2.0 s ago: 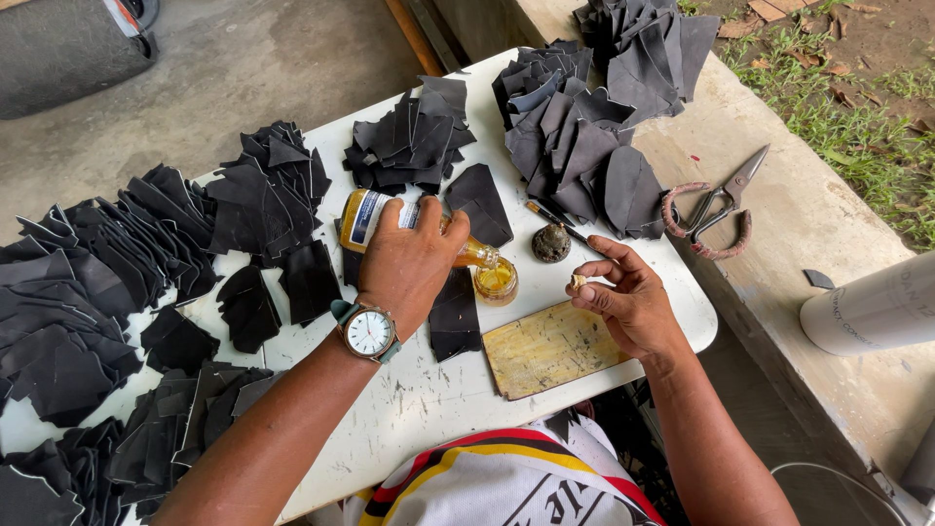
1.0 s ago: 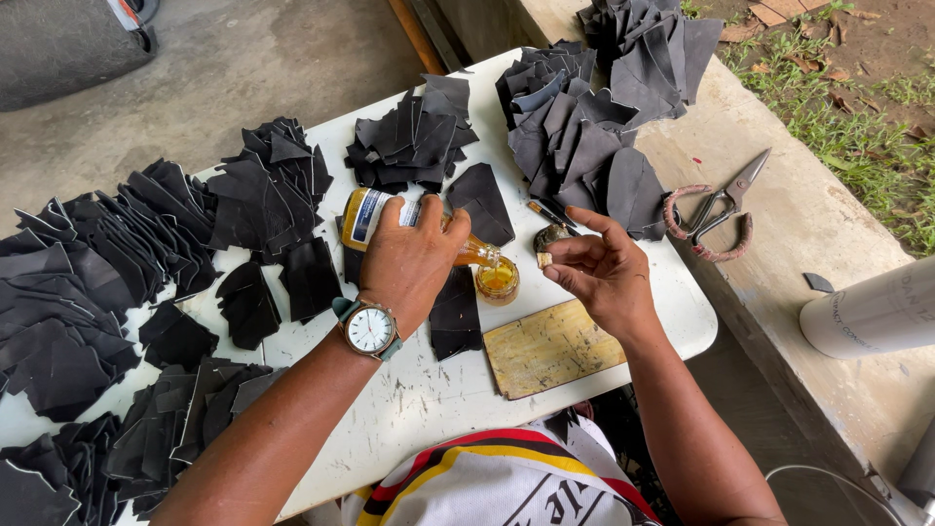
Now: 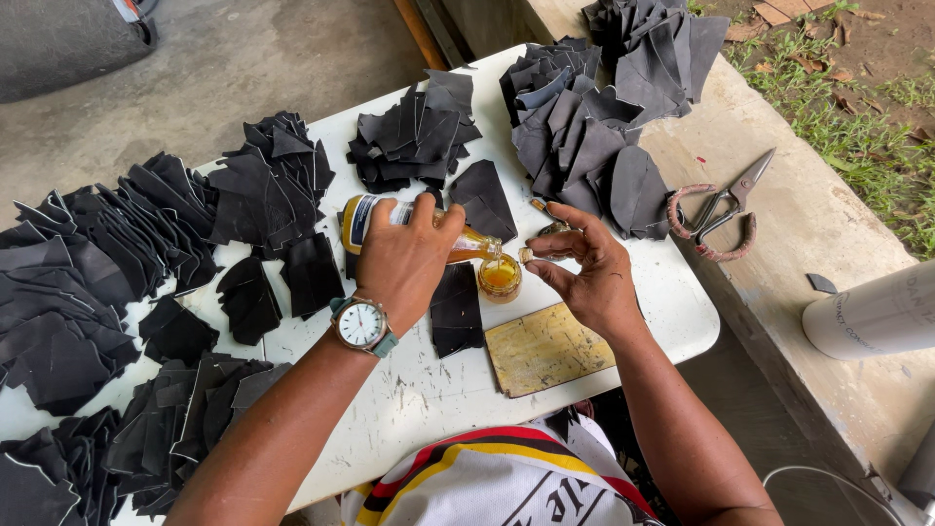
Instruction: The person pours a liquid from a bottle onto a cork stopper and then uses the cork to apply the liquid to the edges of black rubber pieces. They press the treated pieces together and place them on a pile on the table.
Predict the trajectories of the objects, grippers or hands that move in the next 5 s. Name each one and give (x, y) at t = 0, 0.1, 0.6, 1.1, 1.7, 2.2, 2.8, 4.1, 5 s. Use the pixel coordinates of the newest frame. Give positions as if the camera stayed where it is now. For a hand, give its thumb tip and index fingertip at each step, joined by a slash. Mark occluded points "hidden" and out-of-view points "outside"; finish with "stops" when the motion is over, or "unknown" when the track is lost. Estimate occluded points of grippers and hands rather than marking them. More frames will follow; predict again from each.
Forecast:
glass bottle of yellow glue: (413, 234) (414, 235) (425, 238) (423, 240) (434, 247) (428, 181) (427, 258) (495, 303) (650, 239)
cork stopper: (526, 254) (522, 253) (510, 240) (502, 239) (488, 236) (501, 174) (501, 269) (486, 252) (639, 202)
left hand: (429, 244)/(454, 207) (427, 246)/(452, 206) (424, 252)/(450, 208) (427, 257)/(452, 209) (443, 284)/(451, 217) (436, 215)/(448, 139) (429, 274)/(457, 231) (505, 363)/(523, 271) (530, 417)/(534, 374)
right hand: (530, 268)/(548, 210) (528, 266)/(546, 208) (516, 254)/(537, 191) (506, 254)/(520, 191) (534, 254)/(531, 185) (565, 245)/(574, 177) (564, 257)/(573, 191) (490, 371)/(542, 250) (627, 270)/(709, 207)

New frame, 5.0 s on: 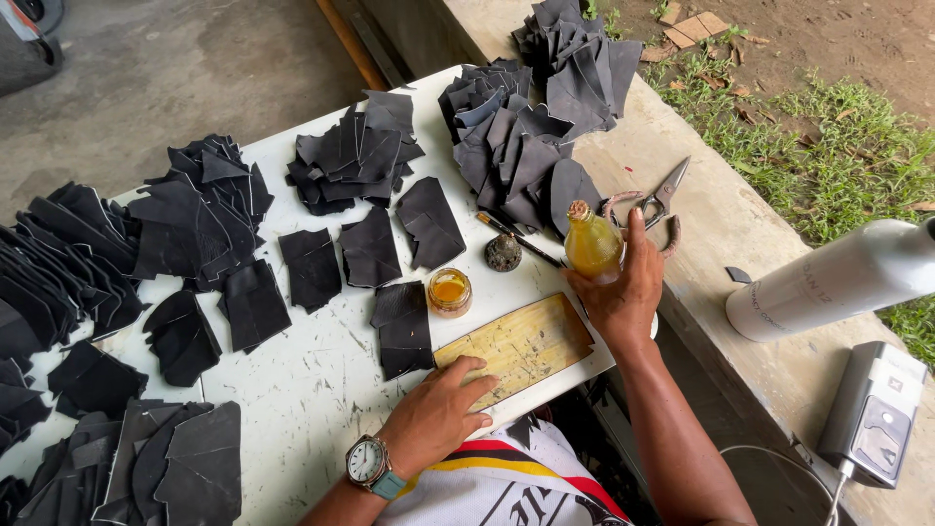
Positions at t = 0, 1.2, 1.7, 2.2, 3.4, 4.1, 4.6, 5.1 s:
glass bottle of yellow glue: (592, 244) (588, 236) (581, 231) (572, 248) stops
cork stopper: (579, 210) (608, 202) (599, 194) (576, 241) (588, 215) stops
rectangular stack of black rubber pieces: (403, 329) (403, 329) (403, 329) (403, 329) (403, 329) (371, 334) (350, 352) (339, 379)
left hand: (491, 425)/(493, 382) (483, 424)/(484, 382) (464, 421)/(472, 388) (463, 421)/(471, 385) (377, 330)/(368, 319) (375, 330)/(361, 315) (352, 346)/(349, 317) (341, 366)/(327, 338)
right hand: (573, 275)/(641, 212) (563, 278)/(626, 181) (569, 272)/(629, 181) (558, 278)/(612, 202) (604, 284)/(626, 260) (517, 368)/(510, 326) (452, 378)/(467, 290) (466, 383)/(470, 311)

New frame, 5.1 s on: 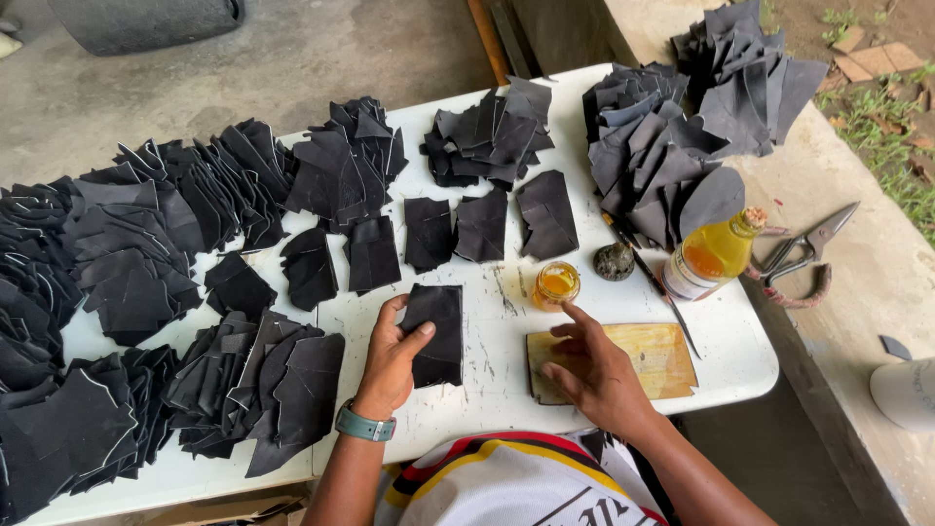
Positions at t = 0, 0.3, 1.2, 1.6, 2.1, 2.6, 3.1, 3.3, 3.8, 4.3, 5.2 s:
rectangular stack of black rubber pieces: (434, 335) (481, 312) (489, 303) stops
left hand: (431, 326)/(422, 297) (478, 306)/(460, 280) (473, 228)/(446, 169) (416, 242)/(448, 193) (450, 241)/(438, 182) (485, 313)/(483, 260) (477, 280)/(492, 298) (490, 293)/(493, 274) (479, 283)/(496, 301) (488, 303)/(501, 290) (443, 278)/(471, 276)
right hand: (547, 370)/(565, 302) (557, 367)/(569, 304) (491, 399)/(493, 302) (457, 413)/(466, 290) (483, 344)/(474, 240) (581, 307)/(485, 297) (477, 401)/(469, 303) (488, 372)/(485, 324) (486, 388)/(476, 305) (550, 412)/(484, 306) (565, 398)/(482, 320)

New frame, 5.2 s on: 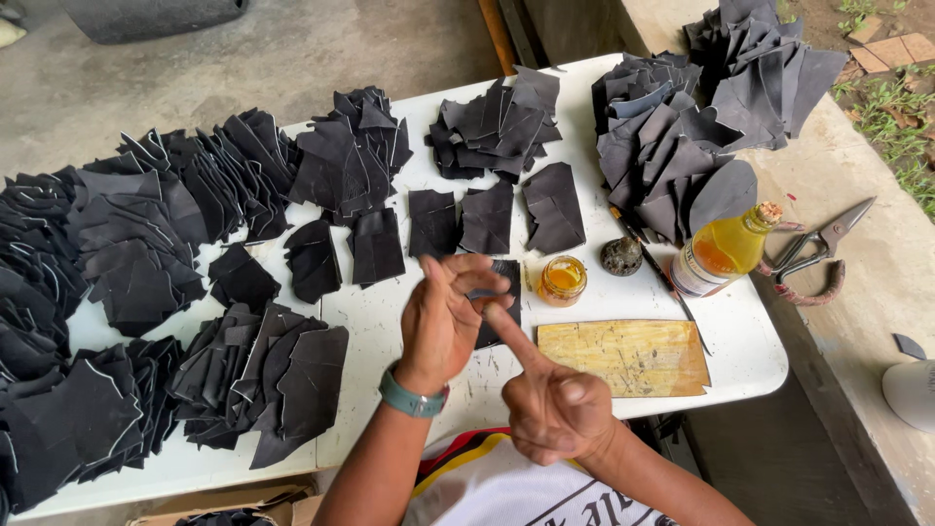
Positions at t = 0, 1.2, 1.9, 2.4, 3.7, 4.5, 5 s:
tapered stack of black rubber pieces: (313, 380) (313, 380) (313, 380) (313, 380) (322, 373) (435, 345) (402, 370)
left hand: (449, 272)/(477, 271) (423, 287)/(504, 285) (518, 377)/(547, 345) (499, 378)/(505, 380) (332, 360)/(319, 340) (430, 360)/(391, 301) (413, 377)/(408, 322)
right hand: (571, 393)/(488, 315) (517, 354)/(523, 352) (576, 289)/(565, 308) (537, 384)/(530, 377) (527, 431)/(511, 395) (472, 375)/(472, 325) (463, 419)/(455, 331)

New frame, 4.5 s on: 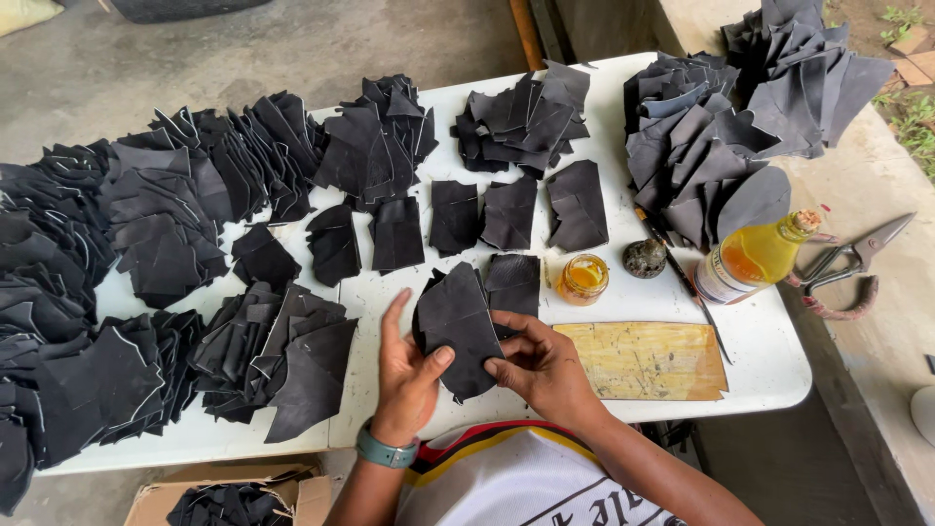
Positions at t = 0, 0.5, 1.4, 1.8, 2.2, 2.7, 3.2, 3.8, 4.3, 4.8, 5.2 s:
tapered stack of black rubber pieces: (457, 330) (427, 353) (435, 325) (437, 327) (442, 320) (476, 321) (490, 327) (486, 318) (463, 306) (482, 291) (518, 287)
left hand: (447, 348)/(410, 288) (429, 364)/(427, 310) (420, 345)/(424, 308) (424, 340)/(411, 328) (439, 324)/(445, 289) (473, 326)/(481, 292) (484, 333)/(497, 300) (476, 324)/(486, 303) (455, 311)/(463, 294) (472, 298)/(480, 277) (502, 295)/(513, 272)
right hand: (488, 366)/(489, 316) (478, 408)/(473, 320) (573, 317)/(574, 274) (579, 305)/(585, 268) (590, 311)/(586, 270) (603, 357)/(579, 289) (550, 352)/(528, 287) (530, 386)/(502, 333) (577, 327)/(590, 277) (582, 306)/(579, 268) (626, 366)/(595, 301)

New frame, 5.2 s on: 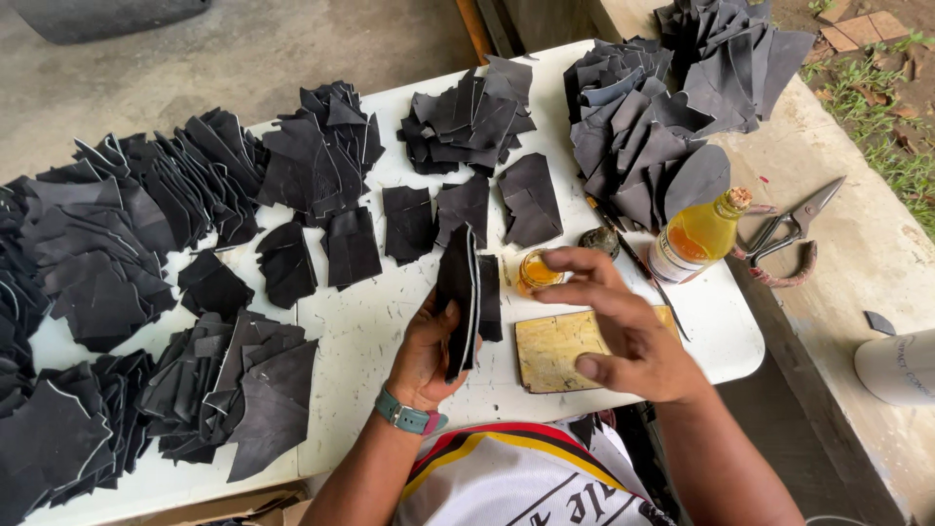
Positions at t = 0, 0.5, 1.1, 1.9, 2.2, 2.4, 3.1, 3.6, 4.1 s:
tapered stack of black rubber pieces: (460, 301) (470, 317) (458, 303) (466, 327) (436, 324) (438, 319) (450, 326) (452, 335) (451, 335)
left hand: (453, 305)/(464, 279) (468, 321)/(478, 291) (454, 303)/(463, 278) (461, 332)/(473, 301) (434, 327)/(436, 298) (412, 314)/(428, 297) (439, 321)/(447, 306) (442, 323)/(457, 314) (438, 325)/(454, 314)
right hand: (576, 370)/(541, 306) (541, 355)/(505, 291) (523, 395)/(487, 349) (515, 365)/(493, 315) (549, 306)/(541, 266) (531, 315)/(530, 278) (551, 341)/(536, 286) (503, 356)/(475, 291) (499, 354)/(472, 290)

